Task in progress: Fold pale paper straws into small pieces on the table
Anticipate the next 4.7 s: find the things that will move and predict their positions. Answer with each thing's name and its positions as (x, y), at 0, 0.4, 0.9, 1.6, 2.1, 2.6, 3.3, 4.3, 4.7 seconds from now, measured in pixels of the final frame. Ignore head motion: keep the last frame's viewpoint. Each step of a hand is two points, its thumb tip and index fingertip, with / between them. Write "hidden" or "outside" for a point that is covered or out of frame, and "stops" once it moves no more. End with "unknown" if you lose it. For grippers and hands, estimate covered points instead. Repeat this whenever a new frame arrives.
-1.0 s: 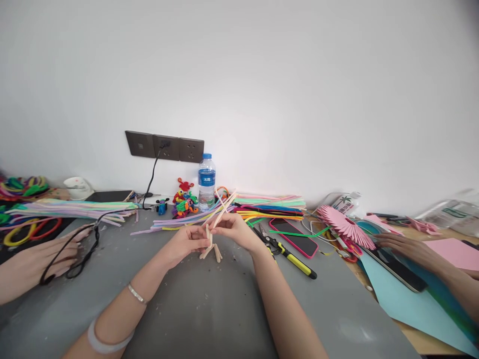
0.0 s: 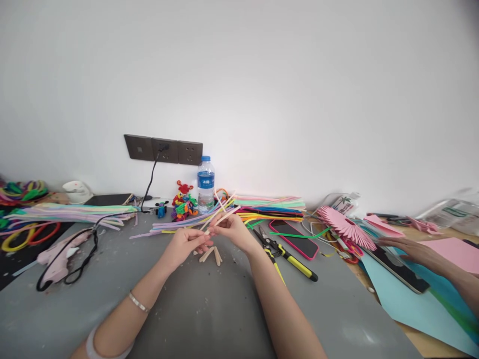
pale peach straw: (213, 227) (212, 227) (206, 228) (202, 228) (209, 233) (210, 234) (210, 234) (197, 222) (202, 225)
left hand: (210, 235)/(212, 241) (208, 235)/(211, 237) (199, 223)/(200, 224) (198, 221)/(198, 223) (210, 237)/(209, 242) (211, 239)/(212, 247) (211, 236)/(213, 243) (199, 223)/(199, 223) (208, 230)/(209, 231)
right hand: (209, 230)/(212, 226) (210, 230)/(211, 228) (202, 228)/(200, 231) (202, 229)/(201, 232) (211, 231)/(210, 229) (211, 234)/(212, 226) (211, 233)/(211, 234) (203, 227)/(198, 228) (206, 230)/(208, 230)

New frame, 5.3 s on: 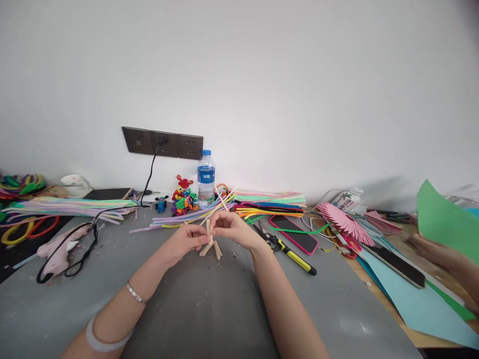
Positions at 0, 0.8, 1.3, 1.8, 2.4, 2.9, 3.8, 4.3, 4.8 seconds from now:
pale peach straw: (208, 227) (206, 225) (203, 222) (200, 222) (200, 233) stops
pale peach straw: (222, 202) (222, 202) (222, 202) (222, 202) (217, 207) (223, 201) (228, 209) (231, 203) (232, 200)
left hand: (214, 238)/(212, 242) (206, 229)/(206, 238) (202, 222)/(198, 232) (202, 223)/(202, 228) (193, 231)/(194, 234) (204, 229)/(202, 234) (211, 229)/(208, 234) (208, 231)/(209, 234) (210, 235)/(214, 234)
right hand: (211, 232)/(213, 228) (208, 224)/(207, 227) (206, 217)/(208, 222) (206, 223)/(204, 224) (203, 235)/(200, 234) (207, 212)/(202, 219) (211, 211)/(206, 216) (211, 210)/(211, 220) (214, 209)/(213, 219)

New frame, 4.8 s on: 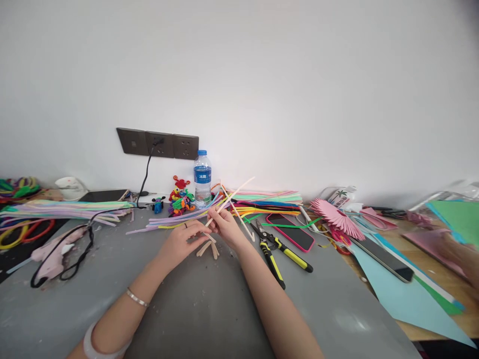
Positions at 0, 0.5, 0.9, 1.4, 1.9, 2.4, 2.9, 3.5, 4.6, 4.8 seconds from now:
pale peach straw: (228, 200) (224, 207) (226, 209) (227, 210) (224, 206) (222, 212) (221, 215) (221, 219) (221, 210) (222, 217)
left hand: (207, 235)/(211, 234) (203, 229)/(202, 231) (198, 224)/(198, 228) (195, 221)/(192, 222) (196, 223)/(194, 218) (196, 219)/(194, 220) (197, 219)/(198, 221) (194, 217)/(193, 217) (199, 221)/(195, 222) (196, 218)/(192, 217)
right hand: (210, 209)/(210, 219) (208, 210)/(210, 220) (208, 212)/(209, 220) (205, 217)/(206, 216) (206, 215)/(205, 216) (204, 219)/(204, 223) (200, 220)/(204, 225) (200, 220)/(201, 221) (205, 222)/(206, 221) (201, 224)/(204, 223)

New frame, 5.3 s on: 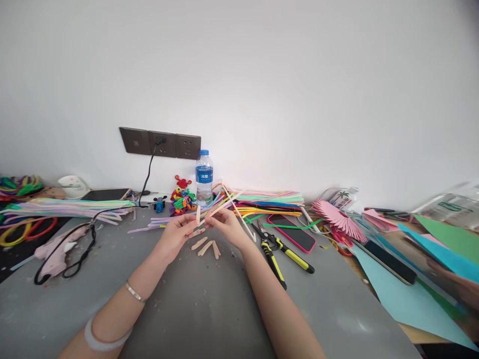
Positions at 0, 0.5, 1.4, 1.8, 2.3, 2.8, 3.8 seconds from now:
pale peach straw: (216, 210) (212, 214) (217, 207) (216, 210) (220, 228) (216, 234) (210, 216)
left hand: (202, 221)/(199, 220) (206, 228)/(201, 231) (205, 230)/(207, 230) (202, 227)/(203, 226) (199, 216)/(202, 217) (196, 217)/(197, 217) (208, 232)/(207, 233)
right hand: (205, 218)/(206, 220) (204, 225)/(205, 221) (205, 219)/(208, 219) (209, 215)/(209, 214) (205, 217)/(201, 218) (200, 221)/(197, 222) (207, 225)/(207, 223)

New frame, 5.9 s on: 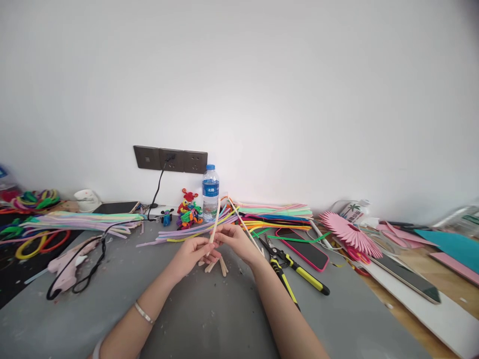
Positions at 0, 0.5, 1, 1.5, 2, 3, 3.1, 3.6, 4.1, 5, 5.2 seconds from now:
pale peach straw: (214, 231) (219, 230) (219, 230) (218, 231) (220, 228) (217, 229) (218, 229) (212, 241) (211, 235) (217, 242) (214, 240)
left hand: (217, 243)/(219, 248) (216, 242)/(218, 245) (216, 238)/(219, 248) (214, 238)/(220, 253) (212, 239)/(217, 251) (210, 236)/(208, 234) (209, 234)/(207, 233) (207, 231)/(206, 230) (203, 230)/(202, 230) (221, 256)/(221, 261) (220, 251)/(221, 252)
right hand: (214, 235)/(212, 236) (214, 236)/(214, 235) (215, 237)/(215, 233) (214, 238)/(214, 236) (213, 236)/(214, 234) (211, 233)/(215, 233) (211, 232)/(215, 232) (207, 238)/(206, 246) (210, 235)/(207, 239) (215, 245)/(212, 240) (213, 241)/(213, 240)

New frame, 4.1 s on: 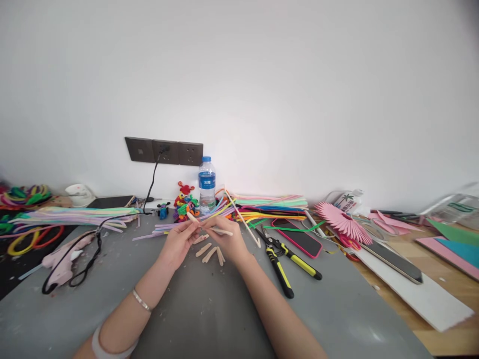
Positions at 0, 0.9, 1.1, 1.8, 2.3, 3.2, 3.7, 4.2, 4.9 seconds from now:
left hand: (199, 223)/(199, 223) (217, 248)/(217, 253) (216, 243)/(217, 244) (213, 237)/(215, 241) (214, 237)/(213, 249) (201, 224)/(201, 226) (200, 223)/(199, 225) (200, 223)/(200, 225) (206, 231)/(205, 233)
right hand: (206, 228)/(203, 231) (211, 237)/(208, 232) (209, 233)/(209, 232) (209, 230)/(210, 228) (211, 228)/(213, 232) (204, 229)/(202, 231) (205, 228)/(202, 231) (205, 229)/(203, 231) (206, 235)/(206, 235)

